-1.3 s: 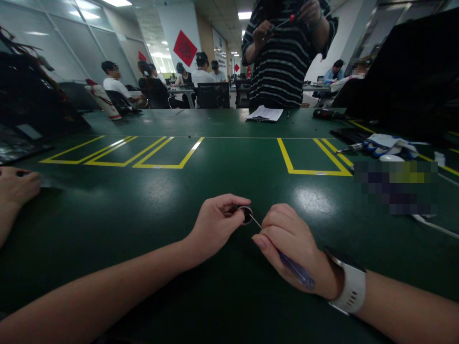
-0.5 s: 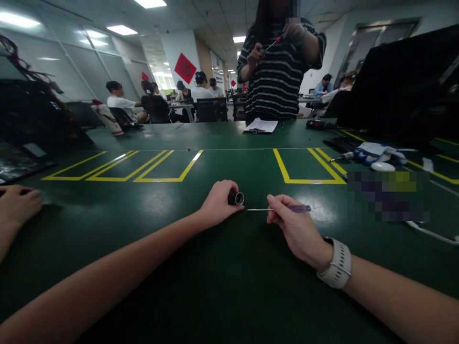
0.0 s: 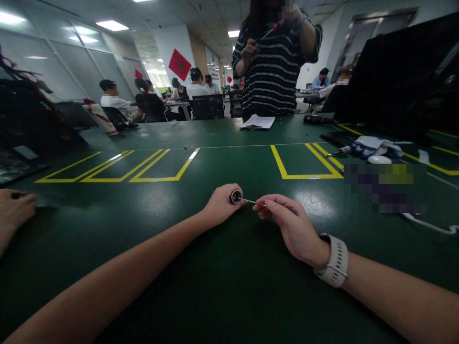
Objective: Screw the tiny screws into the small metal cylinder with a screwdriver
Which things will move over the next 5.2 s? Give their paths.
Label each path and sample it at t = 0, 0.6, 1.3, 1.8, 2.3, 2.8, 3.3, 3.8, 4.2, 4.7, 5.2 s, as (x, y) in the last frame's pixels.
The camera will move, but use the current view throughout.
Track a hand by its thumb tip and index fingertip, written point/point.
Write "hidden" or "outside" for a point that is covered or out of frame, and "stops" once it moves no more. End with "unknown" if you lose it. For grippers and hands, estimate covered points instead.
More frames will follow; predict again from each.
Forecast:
purple-handled screwdriver: (267, 204) (266, 209) (265, 212) (266, 211) (267, 212) (264, 215) (267, 212) (266, 213) (266, 210) (267, 212) (263, 214)
right hand: (265, 202)/(257, 205) (265, 204)/(257, 207) (264, 207)/(256, 211) (264, 208)/(256, 212) (266, 207)/(257, 212) (262, 210)/(254, 216) (267, 205)/(259, 210) (265, 206)/(256, 212) (266, 205)/(257, 210) (265, 205)/(258, 211) (262, 209)/(254, 215)

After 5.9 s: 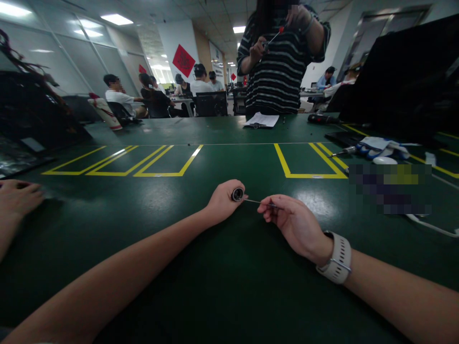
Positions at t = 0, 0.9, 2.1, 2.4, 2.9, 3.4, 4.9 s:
small dark metal cylinder: (237, 194) (238, 194) (241, 202) stops
right hand: (271, 199)/(264, 203) (273, 200)/(266, 207) (264, 208)/(258, 217) (271, 198)/(264, 203) (267, 204)/(259, 213) (271, 200)/(264, 208) (272, 196)/(266, 203)

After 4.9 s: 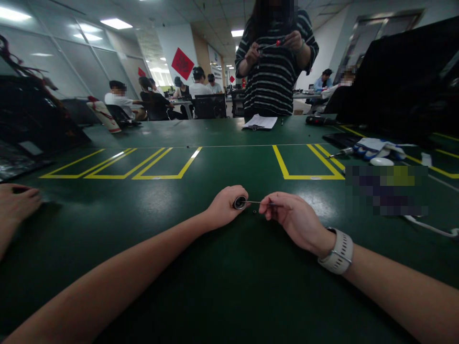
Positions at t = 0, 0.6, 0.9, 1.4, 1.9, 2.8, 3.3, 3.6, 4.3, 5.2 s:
purple-handled screwdriver: (273, 204) (270, 206) (272, 203) (271, 205) (274, 202) (281, 204) (281, 204) (289, 198) (270, 214) (274, 210)
right hand: (270, 199)/(264, 205) (267, 202)/(260, 210) (270, 197)/(265, 204) (268, 200)/(262, 208) (274, 196)/(269, 205) (280, 197)/(281, 208) (278, 199)/(278, 208) (288, 192)/(287, 202) (261, 211)/(256, 221) (266, 206)/(262, 218)

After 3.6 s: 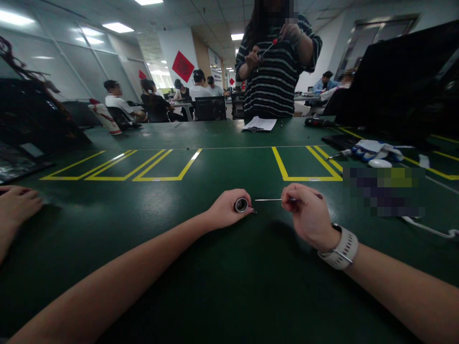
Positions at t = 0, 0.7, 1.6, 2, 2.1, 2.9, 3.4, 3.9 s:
purple-handled screwdriver: (288, 199) (269, 215) (273, 211) (274, 204) (275, 203) (283, 194) (270, 198) (249, 195)
small dark metal cylinder: (241, 204) (240, 202) (242, 205) (242, 205) (242, 205) (241, 202) (250, 209) (245, 206)
left hand: (252, 212)/(250, 208) (249, 207)/(245, 205) (249, 206)/(246, 207) (248, 207)/(246, 207) (248, 206)/(246, 207) (249, 210)/(246, 205) (261, 227)/(256, 209) (236, 184)/(237, 185)
right hand: (287, 193)/(286, 203) (260, 212)/(256, 222) (266, 207)/(261, 219) (273, 199)/(270, 206) (275, 198)/(272, 205) (279, 191)/(277, 195) (259, 200)/(258, 200) (239, 213)/(242, 203)

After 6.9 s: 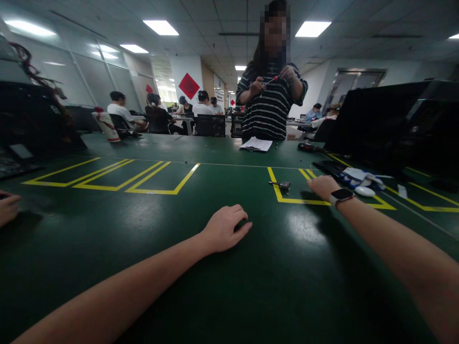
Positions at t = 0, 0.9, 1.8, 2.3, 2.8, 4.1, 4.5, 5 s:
purple-handled screwdriver: hidden (253, 219) (272, 242) (265, 249) (268, 231) (270, 230) (270, 232) (271, 237)
small dark metal cylinder: hidden (243, 204) (238, 225) (240, 230) (240, 228) (238, 224) stops
left hand: (251, 226)/(248, 225) (245, 188)/(252, 197) (248, 232)/(244, 229) (248, 233)/(244, 232) (249, 231)/(244, 231) (246, 227)/(243, 227) stops
right hand: (309, 192)/(308, 185) (256, 242)/(254, 241) (258, 240)/(258, 241) (255, 249)/(252, 251) (264, 225)/(263, 230) (266, 226)/(269, 232) (265, 227)/(267, 233) (259, 235)/(254, 238)

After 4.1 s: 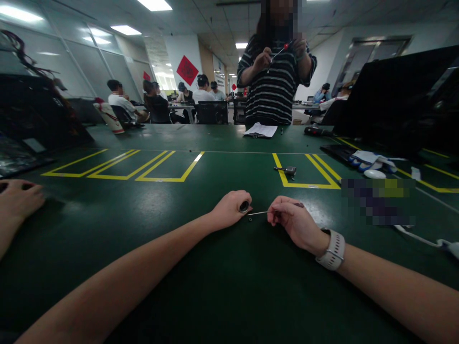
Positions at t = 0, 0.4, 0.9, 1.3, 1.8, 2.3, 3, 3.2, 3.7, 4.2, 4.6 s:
purple-handled screwdriver: (275, 210) (275, 211) (276, 216) (271, 222) (268, 225) (273, 220) (273, 209) (274, 209) (275, 208) (277, 212) (279, 213)
right hand: (271, 206)/(274, 211) (270, 207)/(273, 213) (264, 215)/(260, 217) (261, 222)/(255, 222) (259, 227)/(253, 226) (261, 221)/(257, 223) (265, 209)/(262, 211) (266, 208)/(263, 210) (270, 206)/(270, 210) (271, 208)/(273, 214) (270, 210)/(270, 217)

